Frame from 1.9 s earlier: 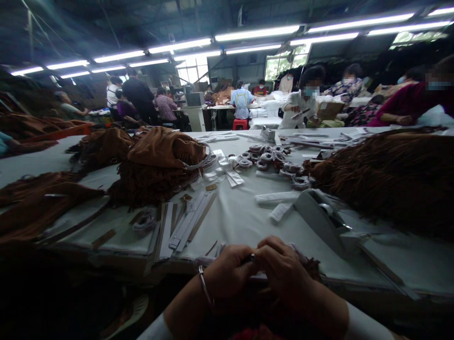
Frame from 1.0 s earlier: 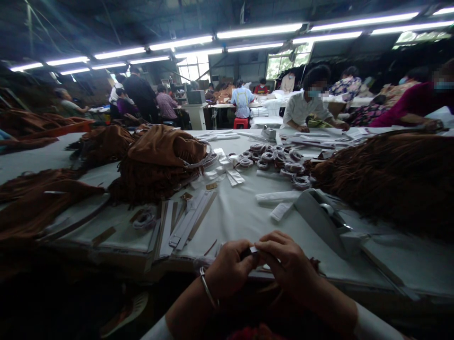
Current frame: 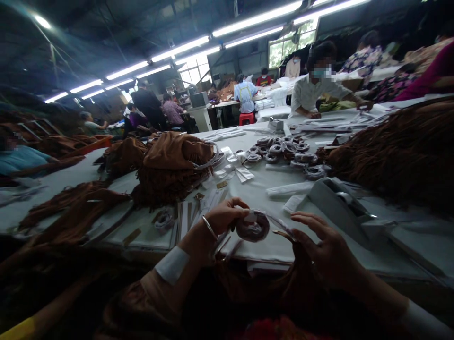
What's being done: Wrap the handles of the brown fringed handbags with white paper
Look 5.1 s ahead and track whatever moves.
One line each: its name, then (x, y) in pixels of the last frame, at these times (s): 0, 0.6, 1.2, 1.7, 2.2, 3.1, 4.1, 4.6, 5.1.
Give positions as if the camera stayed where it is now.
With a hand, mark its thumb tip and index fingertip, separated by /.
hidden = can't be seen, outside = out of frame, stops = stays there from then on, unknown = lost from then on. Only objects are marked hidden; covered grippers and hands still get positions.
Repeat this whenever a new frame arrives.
brown fringed handbag: (264, 291) (266, 285) (267, 288) (265, 286) (271, 288) (277, 291) (282, 286) (321, 270) (325, 273)
coiled strap wrapped in white paper: (253, 226) (261, 218) (260, 218) (256, 229) (254, 225) (258, 228) (269, 224) (267, 220) (269, 219)
left hand: (252, 213)/(247, 209) (260, 206)/(252, 204) (258, 205)/(251, 204) (258, 215)/(252, 214) (254, 215)/(248, 216) (260, 233)/(256, 226) (261, 230)/(261, 236) (268, 225)/(264, 227) (266, 222)/(261, 223)
right hand: (294, 230)/(291, 219) (289, 236)/(283, 225) (281, 227)/(277, 208) (281, 217)/(278, 214) (283, 223)/(275, 214) (257, 233)/(251, 229) (288, 229)/(278, 219) (371, 197)/(372, 205) (403, 228)/(401, 240)

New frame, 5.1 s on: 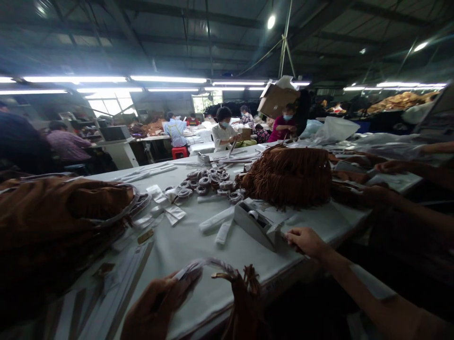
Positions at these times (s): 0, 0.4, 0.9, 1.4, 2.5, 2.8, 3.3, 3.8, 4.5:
brown fringed handbag: (241, 314) outside outside outside outside outside outside stops
coiled strap wrapped in white paper: (187, 276) (184, 279) (178, 289) (182, 289) (188, 283) (190, 278) (184, 292) (183, 302) (187, 288)
piece of clear tape: (282, 233) (250, 253) (182, 293) (185, 297) hidden hidden hidden hidden hidden
left hand: (181, 283)/(181, 285) (177, 297)/(180, 297) (185, 310)/(192, 301) (189, 316)/(195, 313) (183, 294)/(189, 277) (180, 286)/(188, 269) (181, 282)/(191, 272) (175, 278)/(186, 300) (190, 300)/(187, 278)
right hand: (283, 231)/(285, 239) (253, 261)/(257, 270) (181, 294)/(196, 308) (182, 292)/(194, 301) (180, 298)/(189, 299) (185, 301)/(192, 304) (192, 281)/(179, 278) (191, 288)/(179, 281) (201, 291)/(186, 271)

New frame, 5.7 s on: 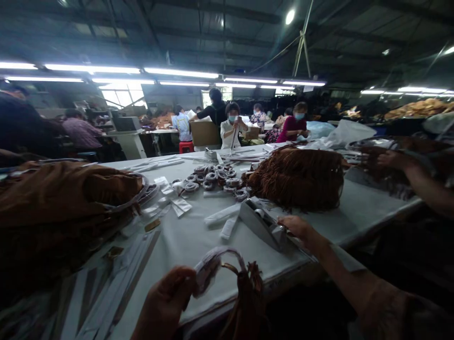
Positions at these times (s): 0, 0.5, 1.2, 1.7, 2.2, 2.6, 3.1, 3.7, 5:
brown fringed handbag: (245, 312) (246, 308) (245, 305) (228, 338) outside outside outside outside (204, 288)
coiled strap wrapped in white paper: (206, 274) (205, 271) (205, 270) (205, 265) (203, 272) (203, 272) (203, 272) (199, 282) (185, 223)
piece of clear tape: hidden hidden (281, 225) (247, 267) (200, 278) (201, 278) (201, 278) hidden hidden
left hand: (195, 278)/(194, 281) (198, 280)/(195, 289) (198, 279)/(197, 284) (195, 282)/(200, 286) (196, 292)/(199, 294) (195, 297)/(201, 296) (197, 292)/(200, 277) (195, 278)/(198, 275) (167, 218)/(163, 209)

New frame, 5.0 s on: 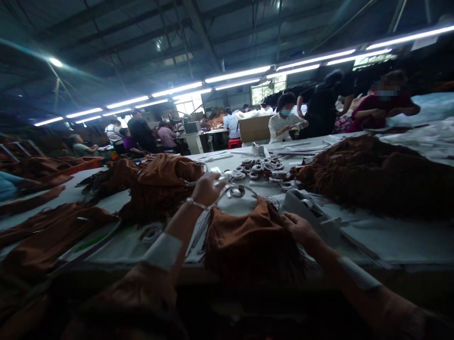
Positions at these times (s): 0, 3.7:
brown fringed handbag: (248, 238) (244, 227)
coiled strap wrapped in white paper: (236, 192) (226, 191)
left hand: (225, 184)/(223, 178) (219, 227)/(217, 227)
right hand: (279, 216)/(278, 216) (290, 227)/(285, 226)

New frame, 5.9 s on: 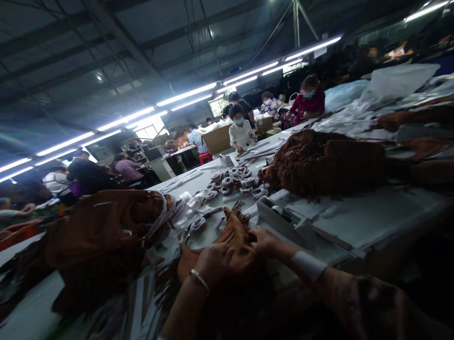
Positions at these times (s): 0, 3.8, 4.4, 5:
brown fringed handbag: (223, 260) (229, 268) (237, 268) (242, 262)
coiled strap wrapped in white paper: (196, 225) (205, 222) (212, 222) (217, 218)
left hand: (232, 249)/(232, 259) (251, 254)/(251, 254) (244, 240)/(244, 237) (261, 231)/(257, 234)
right hand: (249, 246)/(248, 243) (258, 251)/(260, 250) (271, 251)/(266, 249) (270, 241)/(269, 245)

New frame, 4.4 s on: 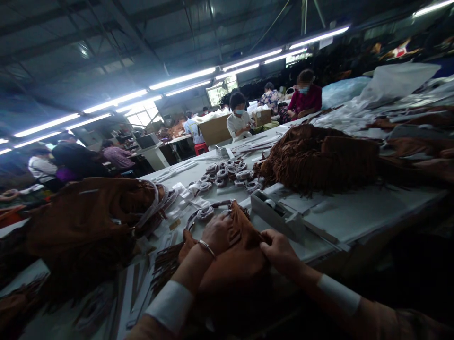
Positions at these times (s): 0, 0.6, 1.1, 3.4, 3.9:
brown fringed handbag: (227, 260) (233, 254) (231, 259) hidden (238, 265)
left hand: (235, 233)/(236, 230) (253, 225)/(249, 227) (243, 233)/(238, 218) unknown
right hand: (261, 244)/(257, 242) (261, 234)/(260, 238) (262, 232)/(257, 228) unknown

